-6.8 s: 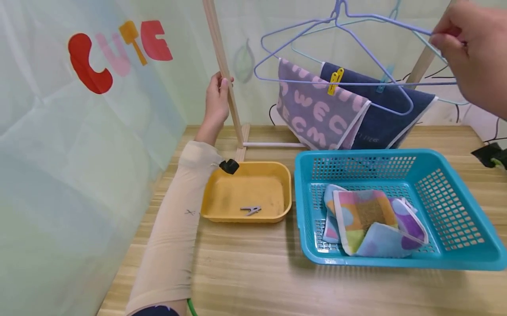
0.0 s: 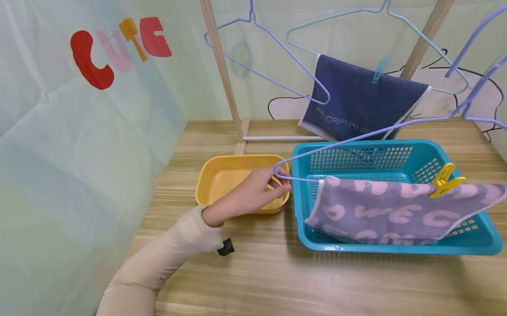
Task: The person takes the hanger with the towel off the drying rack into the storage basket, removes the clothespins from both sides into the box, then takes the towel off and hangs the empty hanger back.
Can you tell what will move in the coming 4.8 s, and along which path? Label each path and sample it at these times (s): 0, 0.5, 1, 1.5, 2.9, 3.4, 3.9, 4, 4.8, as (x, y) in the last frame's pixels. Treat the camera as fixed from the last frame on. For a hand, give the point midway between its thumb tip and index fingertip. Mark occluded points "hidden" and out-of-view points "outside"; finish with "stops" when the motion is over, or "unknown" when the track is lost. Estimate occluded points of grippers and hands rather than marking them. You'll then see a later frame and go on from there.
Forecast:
purple wire hanger: hidden (404, 166) (380, 166) (373, 168) (371, 172) stops
yellow clothespin: hidden (417, 196) (400, 194) stops

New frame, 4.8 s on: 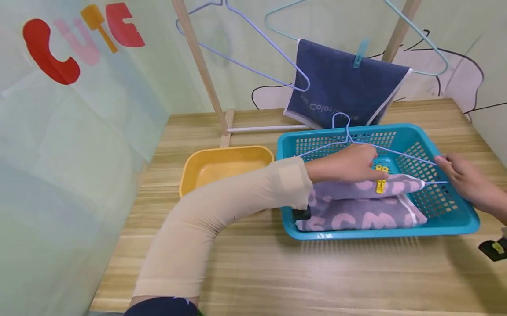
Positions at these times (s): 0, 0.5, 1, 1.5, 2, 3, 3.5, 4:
yellow clothespin: (382, 179) (381, 181) (380, 180) (385, 164) (345, 151) (251, 149) (238, 153) (241, 181)
left hand: (365, 173) (371, 172) (377, 173) (382, 157) (341, 149) (248, 148) (234, 154) (237, 156)

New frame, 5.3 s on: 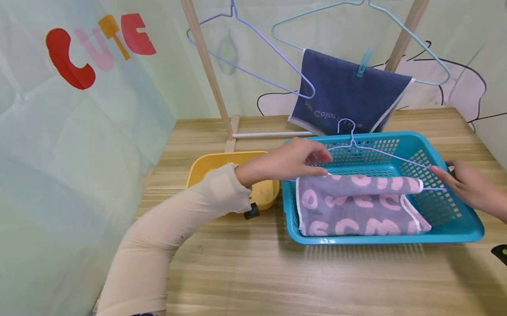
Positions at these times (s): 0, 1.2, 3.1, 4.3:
purple wire hanger: (356, 162) (358, 161) (367, 154) (398, 133)
purple towel with pink letters: (356, 205) (357, 206) (357, 160) (361, 163)
left hand: (318, 169) (343, 181) (369, 121) (378, 108)
right hand: (425, 165) (404, 166) (421, 150) (443, 136)

